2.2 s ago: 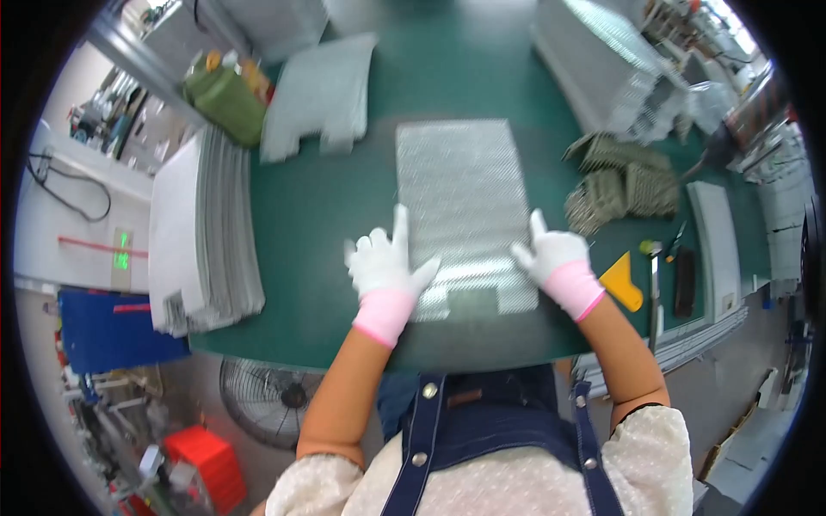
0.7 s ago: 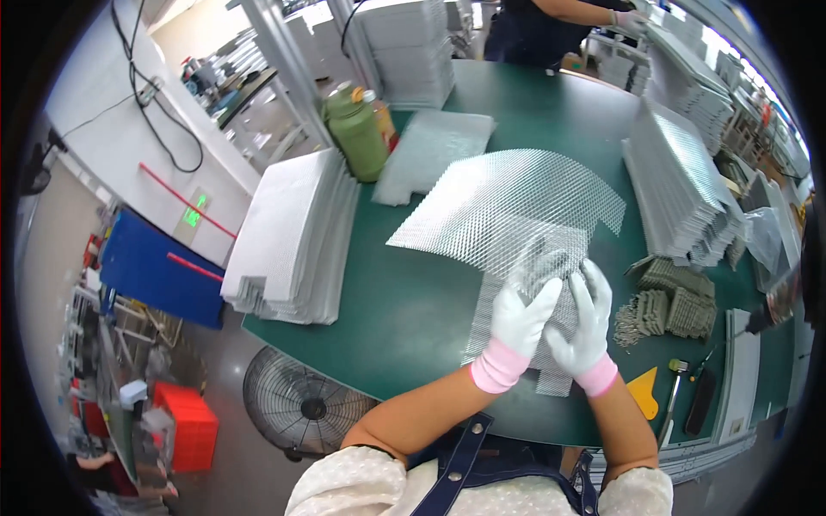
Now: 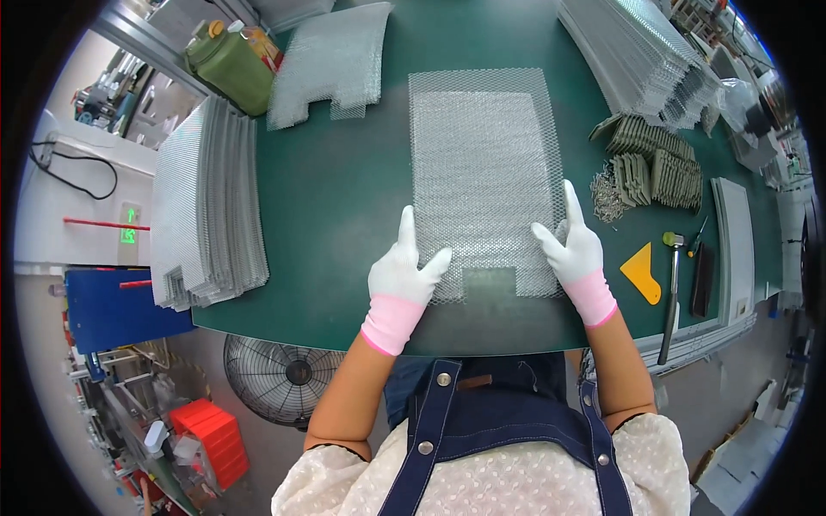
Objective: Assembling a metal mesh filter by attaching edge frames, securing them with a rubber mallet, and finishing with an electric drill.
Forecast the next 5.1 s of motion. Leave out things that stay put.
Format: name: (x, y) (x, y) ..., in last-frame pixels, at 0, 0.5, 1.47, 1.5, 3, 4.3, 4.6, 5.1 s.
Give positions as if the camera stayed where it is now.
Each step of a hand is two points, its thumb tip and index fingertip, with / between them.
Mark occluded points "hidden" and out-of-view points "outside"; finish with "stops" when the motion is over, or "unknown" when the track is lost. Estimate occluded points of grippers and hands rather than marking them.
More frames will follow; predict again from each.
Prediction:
notched metal mesh sheet (outer layer): (484, 183) (483, 188) (480, 173) (478, 174) (490, 253) stops
olive plastic latch: hidden hidden hidden hidden hidden (505, 358) (500, 355) (488, 361)
left hand: (450, 255)/(403, 210) (447, 249)/(403, 211) (479, 241)/(473, 223) (480, 249)/(474, 231) (461, 343)/(470, 342) (464, 352)/(485, 348) (484, 362)/(498, 358) (475, 361)/(477, 352)
right hand: (536, 227)/(571, 183) (527, 228)/(566, 183) (495, 241)/(488, 218) (496, 247)/(489, 225) (658, 173)/(664, 161) (509, 365)/(502, 370) (507, 359)/(497, 366) (539, 341)/(535, 346)

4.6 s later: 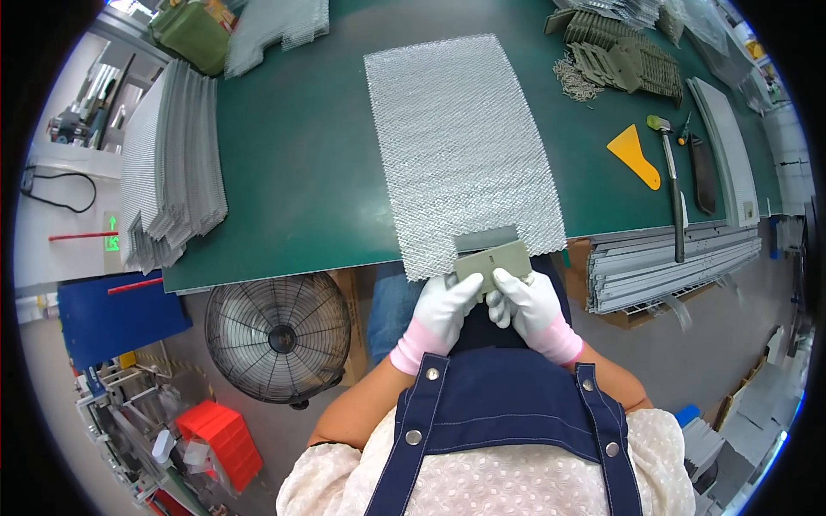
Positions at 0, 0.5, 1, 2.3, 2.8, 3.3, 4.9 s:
notched metal mesh sheet (outer layer): (462, 152) (459, 152) (460, 153) (464, 172) (466, 175) (460, 110) (460, 110)
olive plastic latch: (492, 267) (483, 280) (481, 276) (502, 284) (516, 284) (470, 270) (470, 270)
left hand: (472, 273)/(489, 270) (463, 279)/(466, 272) (458, 280)/(461, 272) (469, 246)/(488, 236) (454, 308)/(479, 250) (447, 261)/(436, 199) (438, 165)/(405, 124)
right hand: (500, 269)/(491, 282) (534, 244)/(531, 253) (531, 245)/(528, 253) (511, 282)/(499, 308) (596, 285)/(585, 282) (622, 283)/(618, 279) unknown

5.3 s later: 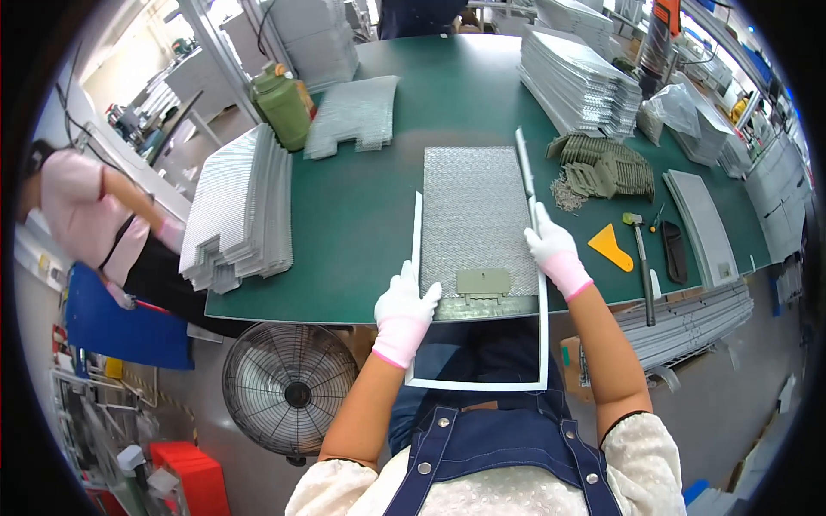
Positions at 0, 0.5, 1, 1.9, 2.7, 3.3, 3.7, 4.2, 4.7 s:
notched metal mesh sheet (outer layer): (478, 219) (478, 219) (478, 219) (478, 219) (480, 278) (481, 276) (488, 274) (469, 300) (464, 314)
olive plastic latch: (483, 283) (483, 283) (483, 283) (483, 283) (487, 350) (492, 351) (496, 351) (472, 386) (472, 409)
aluminium edge frame: (475, 384) (484, 423) (487, 408) (484, 374) (483, 375) (488, 373) (492, 374) (471, 401) (524, 295)
left hand: (436, 286)/(408, 266) (421, 347)/(409, 339) (425, 337)/(430, 337) (425, 328)/(431, 332) (430, 350)/(434, 343) (432, 354)/(435, 350) (432, 337)/(431, 332) (414, 348)/(415, 347) (406, 334)/(411, 339)
right hand: (528, 228)/(540, 200) (573, 281)/(597, 257) (545, 323)/(543, 329) (547, 317)/(536, 323) (536, 330)/(529, 324) (538, 321)/(531, 323) (543, 325)/(540, 325) (520, 325)/(521, 329) (511, 331)/(511, 335)

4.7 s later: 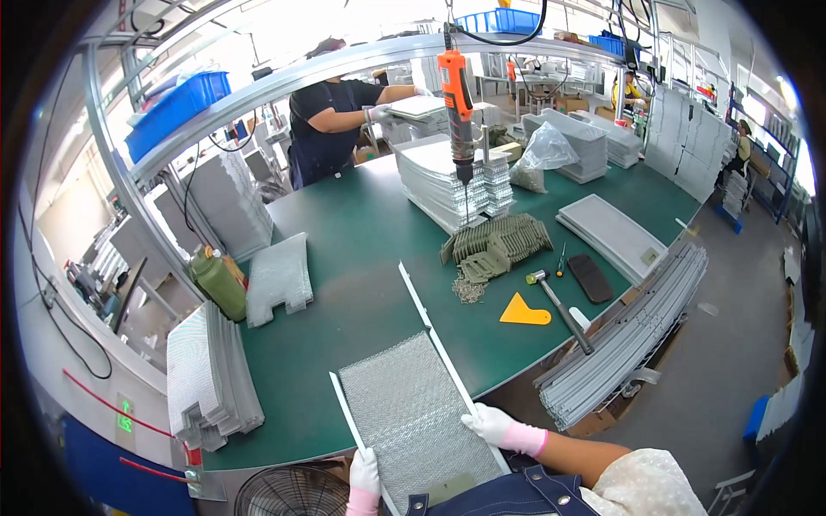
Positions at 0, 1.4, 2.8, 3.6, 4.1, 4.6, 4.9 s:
notched metal mesh sheet (outer layer): (413, 419) (466, 382) (458, 448) (455, 451) (456, 453) (429, 394) (388, 316)
olive plastic latch: (452, 490) (533, 435) (536, 435) (515, 427) (522, 429) (493, 440) (415, 398)
aluminium edge frame: (458, 384) (470, 317) (425, 396) (420, 405) (418, 413) (419, 319) (459, 189)
left hand: (370, 451)/(378, 453) (379, 390)/(388, 383) (407, 413)/(400, 406) (386, 424)/(396, 410) (349, 404)/(340, 393) (354, 441)/(339, 421) (291, 295)/(301, 281)
right hand: (458, 417)/(465, 420) (460, 315)/(462, 317) (448, 397)/(434, 391) (443, 408)/(428, 404) (450, 414)/(437, 412) (447, 338)/(439, 336) (436, 222)/(427, 208)

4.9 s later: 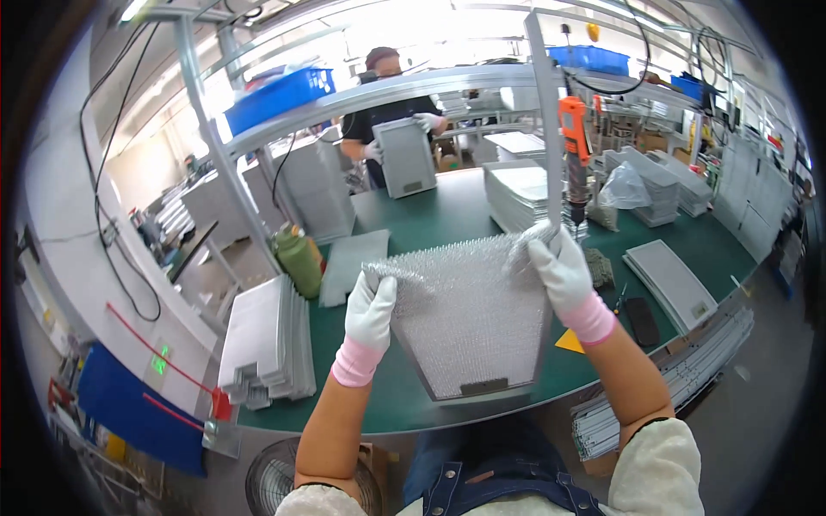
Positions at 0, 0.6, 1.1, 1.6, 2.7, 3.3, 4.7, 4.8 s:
notched metal mesh sheet (outer layer): (467, 316) (470, 324) (485, 391) (486, 393) (477, 388) (484, 383) (460, 301) (402, 295)
olive plastic latch: (484, 386) (477, 381) (484, 438) (483, 436) (474, 429) (466, 433) (384, 296) (379, 287)
aluminium edge frame: (552, 219) (551, 241) (560, 312) (478, 346) (465, 345) (461, 338) (482, 291) (403, 281)
left hand: (391, 281)/(402, 271) (399, 277)/(403, 282) (432, 352)/(435, 353) (441, 363)/(437, 356) (424, 342)/(421, 343) (456, 352)/(427, 336) (469, 291)/(472, 279) (482, 305)/(482, 296)
right hand: (529, 243)/(523, 230) (528, 255)/(524, 258) (540, 332)/(537, 335) (534, 343)/(509, 332) (497, 360)/(499, 346) (486, 349)/(487, 340) (484, 317)/(481, 299) (485, 335)/(484, 319)

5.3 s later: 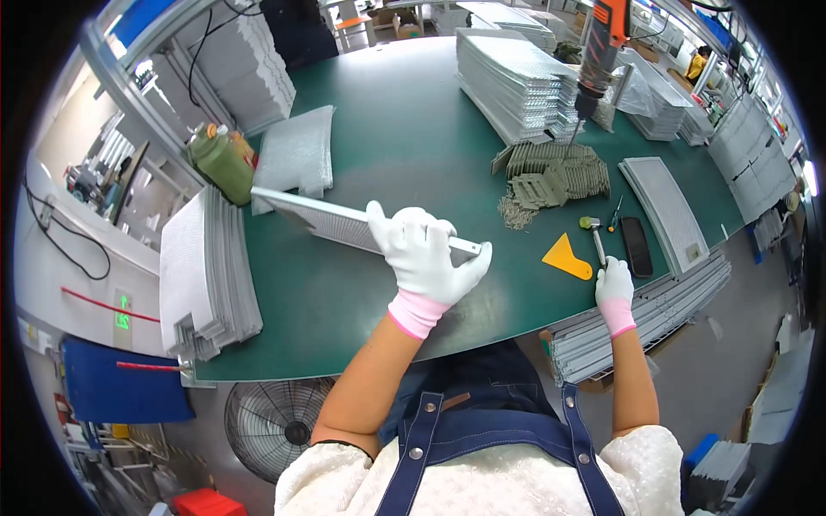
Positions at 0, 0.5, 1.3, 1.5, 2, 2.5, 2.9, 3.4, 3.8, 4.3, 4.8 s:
notched metal mesh sheet (outer layer): (355, 232) (361, 232) (403, 203) (410, 200) (425, 202) (426, 201) (419, 201) (417, 198) (414, 197) stops
olive plastic latch: (296, 219) (296, 220) (348, 186) (362, 178) (397, 158) (398, 154) (388, 157) (384, 154) (382, 156) stops
aluminium edge frame: (355, 214) (359, 207) (401, 188) (404, 185) (430, 188) (431, 186) (425, 185) (423, 181) (421, 181) stops
rubber mallet: (599, 248) (566, 222) (572, 255) stops
orange and black electric drill: (601, 49) (601, 49) (601, 49) (613, 23) (591, 156) (590, 164) (601, 120) (593, 139) (588, 147) (592, 147) (572, 134)
left hand: (484, 245)/(450, 237) (487, 237)/(456, 226) (481, 297)/(463, 271) (480, 290)/(464, 264) (492, 284)/(489, 267) (499, 288)/(487, 264) (492, 278)/(489, 230) (489, 267)/(490, 263) (489, 268)/(488, 265) (489, 273)/(488, 265) (487, 309)/(501, 274)
right hand: (601, 273)/(610, 256) (610, 272)/(595, 228) (607, 232)/(618, 206) (591, 42)/(644, 9) (577, 138)/(583, 133) (584, 147)/(582, 137) (717, 75)/(668, 28) (724, 87)/(691, 66) (722, 102)/(690, 76) (728, 104)/(693, 76) (725, 96)/(682, 61)

